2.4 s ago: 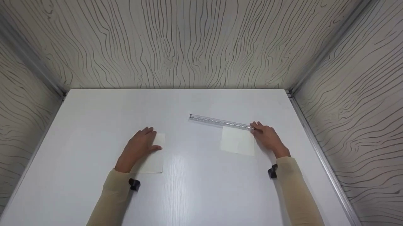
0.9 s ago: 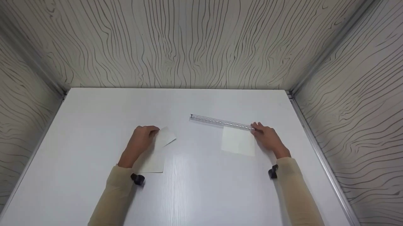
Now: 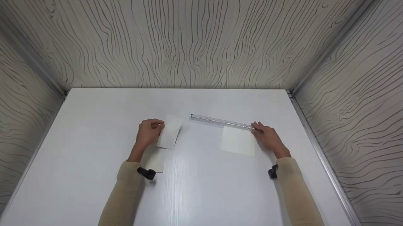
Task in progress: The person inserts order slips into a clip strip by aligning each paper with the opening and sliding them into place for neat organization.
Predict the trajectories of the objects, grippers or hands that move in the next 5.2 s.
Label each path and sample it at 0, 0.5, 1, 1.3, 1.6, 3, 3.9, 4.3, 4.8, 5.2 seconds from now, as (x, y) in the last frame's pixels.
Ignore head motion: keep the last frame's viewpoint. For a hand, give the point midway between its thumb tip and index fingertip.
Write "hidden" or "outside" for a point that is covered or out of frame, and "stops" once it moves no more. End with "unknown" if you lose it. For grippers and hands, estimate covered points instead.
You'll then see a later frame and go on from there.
white paper order slip: (169, 132) (175, 130) (180, 130) (180, 132) (181, 131) (182, 130) (186, 128) (187, 128) (189, 129) (191, 129)
left hand: (169, 130) (173, 128) (177, 129) (177, 131) (178, 131) (180, 130) (182, 129) (184, 129) (186, 130) (188, 130)

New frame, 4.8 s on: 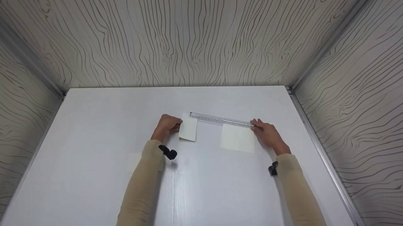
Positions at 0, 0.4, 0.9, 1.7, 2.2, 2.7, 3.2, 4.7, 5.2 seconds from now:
white paper order slip: (188, 127) (191, 127) (192, 128) (195, 128) (199, 129) (201, 129) (203, 130) (208, 131) (212, 132)
left hand: (185, 128) (188, 128) (190, 128) (193, 129) (196, 129) (198, 129) (200, 129) (205, 130) (208, 130)

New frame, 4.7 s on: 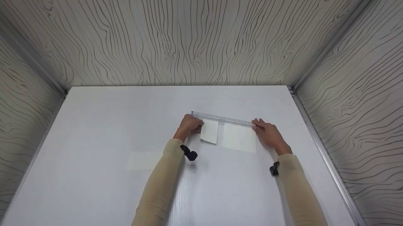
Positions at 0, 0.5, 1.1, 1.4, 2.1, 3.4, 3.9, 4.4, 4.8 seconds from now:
left hand: (206, 129) (209, 129) (212, 129) (213, 130) (213, 130) (203, 128) (193, 134) (180, 138) (172, 143)

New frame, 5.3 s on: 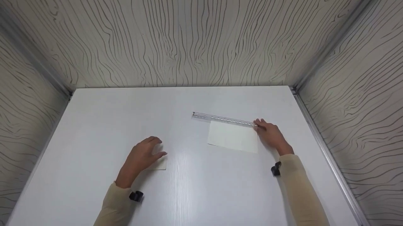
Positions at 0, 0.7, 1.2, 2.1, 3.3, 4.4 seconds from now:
left hand: (168, 153) (166, 162) (166, 164) (165, 164) (164, 161) (167, 152)

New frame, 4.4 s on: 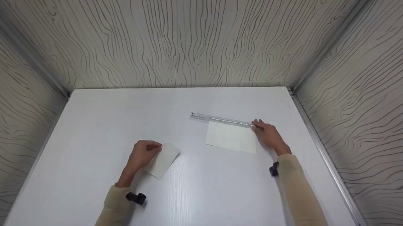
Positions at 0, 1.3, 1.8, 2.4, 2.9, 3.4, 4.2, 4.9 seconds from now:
white paper order slip: (161, 159) (172, 144) (175, 137) (176, 133) (177, 128) (179, 127) (181, 126) (183, 126)
left hand: (165, 153) (170, 140) (172, 134) (173, 130) (174, 127) (176, 125) (178, 125) (180, 125)

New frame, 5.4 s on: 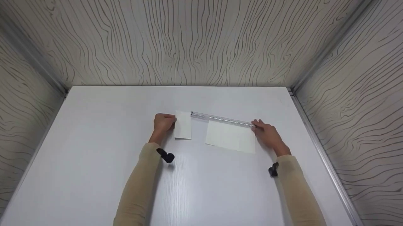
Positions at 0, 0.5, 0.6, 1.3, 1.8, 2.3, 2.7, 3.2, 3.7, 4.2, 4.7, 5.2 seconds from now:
white paper order slip: (183, 125) (183, 126) (183, 126) (184, 125) (186, 126) (189, 126) (190, 127) (192, 127) (194, 128) (196, 129) stops
left hand: (180, 124) (180, 125) (180, 124) (182, 123) (184, 123) (187, 124) (189, 124) (190, 124) (192, 125) (194, 125) stops

